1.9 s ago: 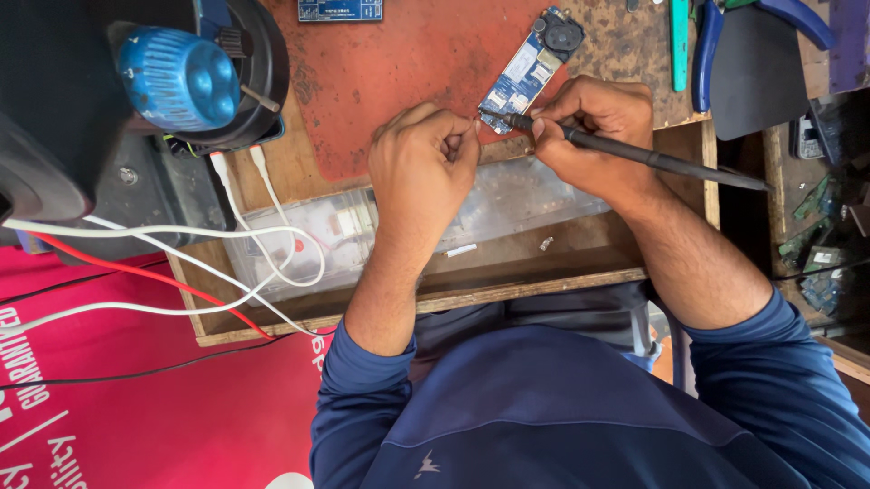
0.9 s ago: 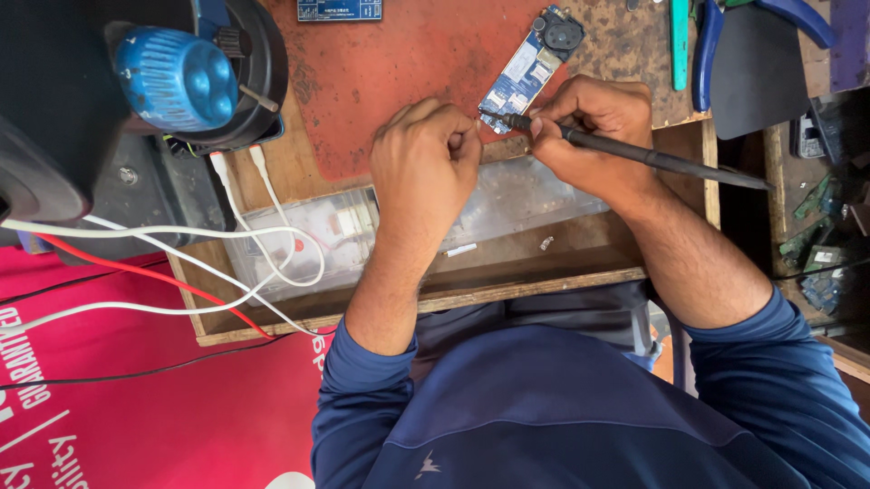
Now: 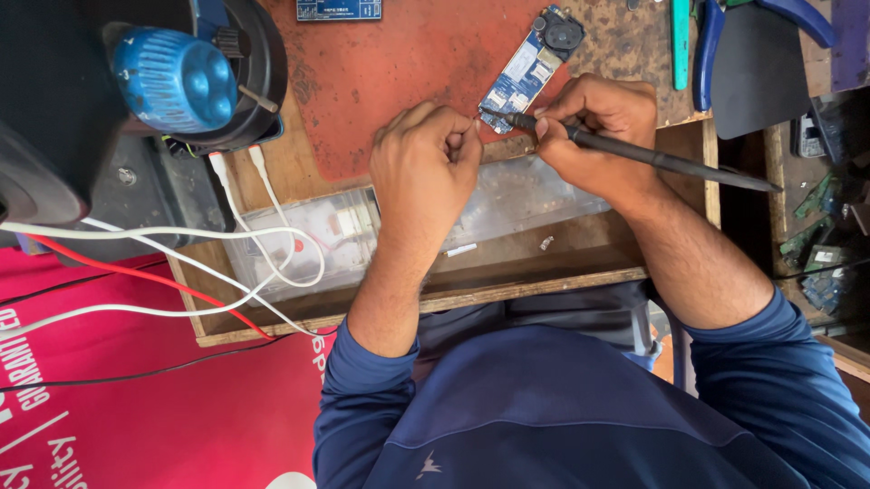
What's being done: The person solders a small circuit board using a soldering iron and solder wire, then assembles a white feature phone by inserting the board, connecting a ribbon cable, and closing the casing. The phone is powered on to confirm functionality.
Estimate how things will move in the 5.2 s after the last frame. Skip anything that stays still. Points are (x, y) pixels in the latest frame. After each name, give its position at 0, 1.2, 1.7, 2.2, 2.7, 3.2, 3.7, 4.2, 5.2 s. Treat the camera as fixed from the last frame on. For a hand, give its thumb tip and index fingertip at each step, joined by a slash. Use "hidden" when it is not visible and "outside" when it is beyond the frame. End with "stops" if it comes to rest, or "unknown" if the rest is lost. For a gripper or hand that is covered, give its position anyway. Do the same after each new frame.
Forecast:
black soldering iron: (618, 148) (622, 148) (617, 150) (619, 146) (623, 143) (622, 147) (604, 156) (607, 154) (599, 155)
left hand: (473, 129)/(462, 140) (471, 124)/(464, 121) (469, 126)/(460, 121) (470, 122)/(466, 113) (467, 119)/(471, 110) (468, 127)/(463, 106) (457, 122)/(454, 115) stops
right hand: (542, 120)/(557, 123) (545, 114)/(562, 122) (544, 119)/(560, 124) (556, 111)/(567, 117) (556, 106)/(568, 115) (550, 114)/(561, 118) (534, 129)/(545, 125) (534, 125)/(547, 122) (523, 125)/(533, 122)

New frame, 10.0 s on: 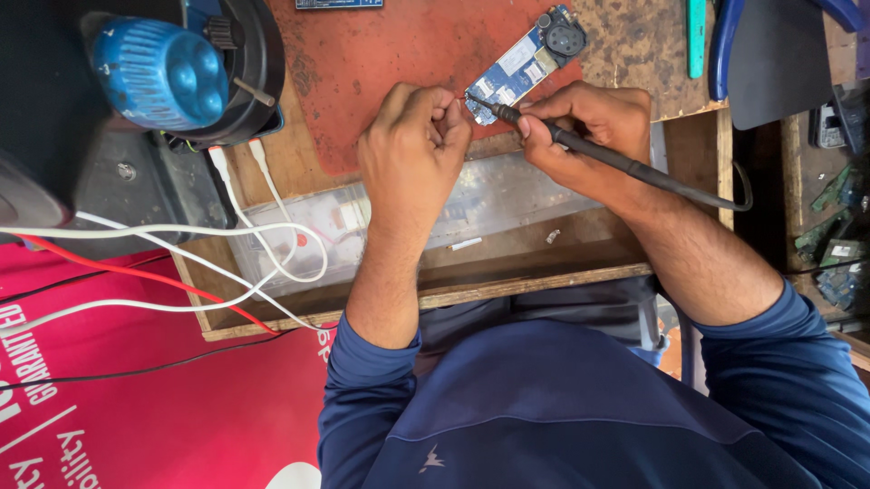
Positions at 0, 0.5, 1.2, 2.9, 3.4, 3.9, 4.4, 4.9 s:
small blue circuit board with round black speaker: (525, 65) (525, 65) (524, 66) (528, 56) (484, 132) (499, 247) (493, 303) (493, 311)
black soldering iron: (600, 153) (586, 109) (549, 116) hidden hidden hidden hidden hidden
left hand: (455, 110)/(447, 102) (458, 112)/(451, 108) (467, 127)/(459, 124) (522, 77)/(501, 57) (486, 158)/(465, 96) (515, 281)/(457, 194) (525, 333)/(437, 252) (530, 344)/(439, 265)
right hand: (522, 122)/(535, 116) (548, 96)/(543, 74) (514, 113)/(520, 92) unknown

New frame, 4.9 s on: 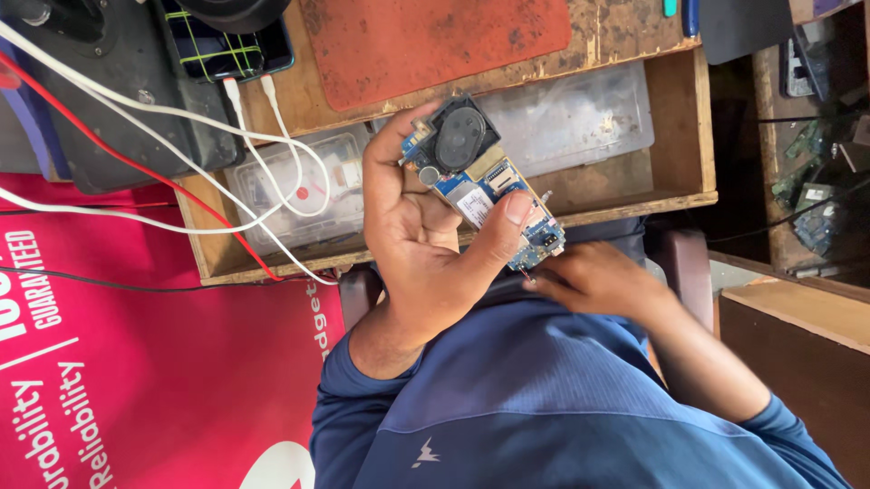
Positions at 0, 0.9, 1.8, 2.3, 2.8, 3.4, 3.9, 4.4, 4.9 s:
small blue circuit board with round black speaker: (484, 182) (493, 201) (449, 119) (445, 74) (455, 45) stops
left hand: (518, 207)/(435, 125) (530, 228)/(437, 146) (446, 117)/(397, 90) (451, 85)/(427, 67) (458, 52)/(442, 29) (464, 56)/(444, 35) stops
right hand: (537, 290)/(552, 281) (525, 270)/(522, 249) unknown

